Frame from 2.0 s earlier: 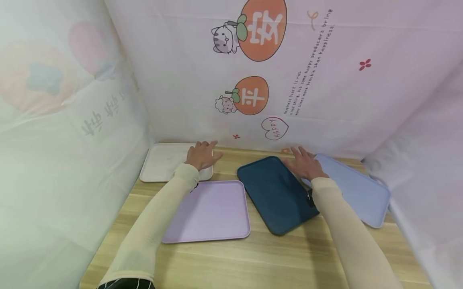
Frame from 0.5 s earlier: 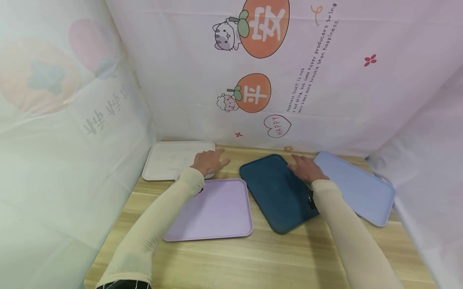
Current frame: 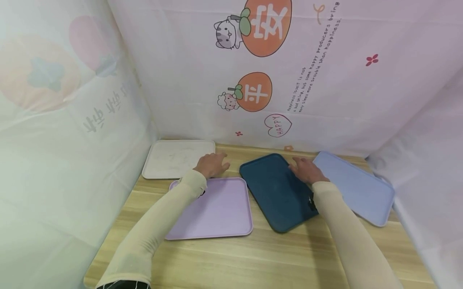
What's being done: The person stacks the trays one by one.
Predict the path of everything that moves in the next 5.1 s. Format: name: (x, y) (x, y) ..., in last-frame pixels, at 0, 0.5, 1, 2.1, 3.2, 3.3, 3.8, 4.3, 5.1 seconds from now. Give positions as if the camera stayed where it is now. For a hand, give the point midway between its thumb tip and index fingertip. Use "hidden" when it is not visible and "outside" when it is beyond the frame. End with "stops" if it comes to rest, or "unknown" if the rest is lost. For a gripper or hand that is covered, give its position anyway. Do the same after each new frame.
left hand: (233, 159) (233, 164) (235, 168) (242, 179) (253, 189) (255, 190) (258, 194) stops

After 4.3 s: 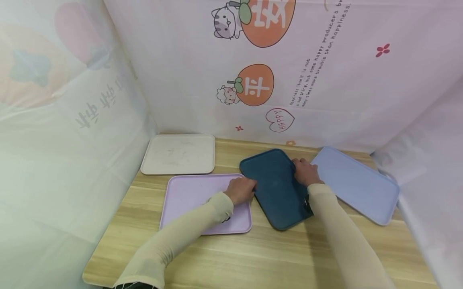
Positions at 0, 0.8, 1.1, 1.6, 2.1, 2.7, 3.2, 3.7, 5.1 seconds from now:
left hand: (258, 192) (258, 190) (260, 185) (258, 179) (257, 176) (256, 179) (258, 183) (261, 183) (254, 181)
right hand: (300, 165) (303, 165) (305, 166) (307, 169) (308, 170) (309, 177) (310, 177) (311, 176) (299, 172)

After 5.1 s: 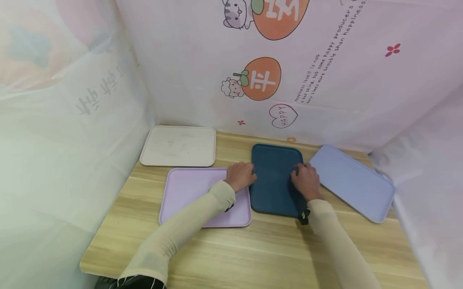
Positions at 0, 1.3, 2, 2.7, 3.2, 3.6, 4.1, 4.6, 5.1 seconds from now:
left hand: (256, 176) (250, 176) (243, 175) (231, 177) (223, 179) (214, 179) (199, 179) (188, 181) (180, 184)
right hand: (300, 169) (279, 163) (268, 161) (257, 161) (251, 161) (248, 162) (246, 162) (242, 166) (239, 167)

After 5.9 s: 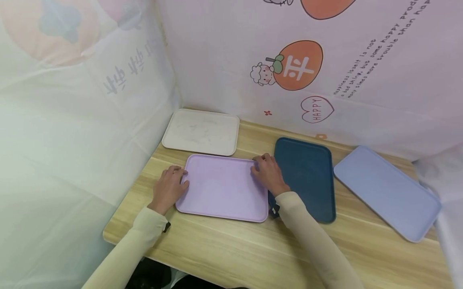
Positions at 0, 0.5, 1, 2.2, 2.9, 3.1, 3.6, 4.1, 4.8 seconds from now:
lilac tray: (224, 187) (224, 187) (223, 188) (228, 183) (228, 177) (229, 176) (230, 170) (231, 165) (229, 161)
left hand: (191, 178) (189, 178) (187, 177) (188, 174) (191, 171) (190, 170) (190, 161) (199, 158) (201, 156)
right hand: (257, 163) (262, 162) (264, 163) (273, 165) stops

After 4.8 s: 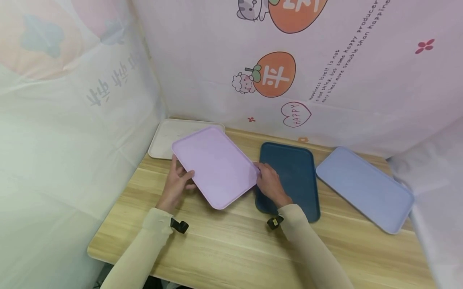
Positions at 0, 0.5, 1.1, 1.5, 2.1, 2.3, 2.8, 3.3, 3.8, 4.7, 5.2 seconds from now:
lilac tray: (216, 165) (217, 169) (218, 176) (218, 176) (223, 176) (226, 177) (239, 176) (256, 177) (272, 178) (286, 179) (292, 181)
left hand: (187, 162) (187, 163) (188, 166) (190, 163) (196, 168) (200, 167) (216, 163) (232, 165) (249, 164) (263, 164) (268, 166)
right hand: (261, 168) (246, 167) (243, 165) (246, 165) (254, 168) (258, 168) (271, 171) (288, 172) (303, 175) (316, 177) (321, 178)

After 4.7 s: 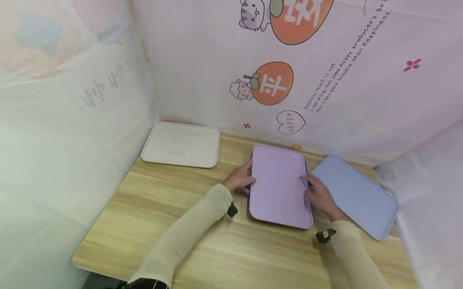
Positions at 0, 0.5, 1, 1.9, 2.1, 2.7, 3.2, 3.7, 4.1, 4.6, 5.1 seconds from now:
right hand: (309, 183) (313, 184) (313, 184) (311, 183) (311, 183) (313, 183) (314, 183) (314, 183) (313, 183) (322, 180) (345, 181)

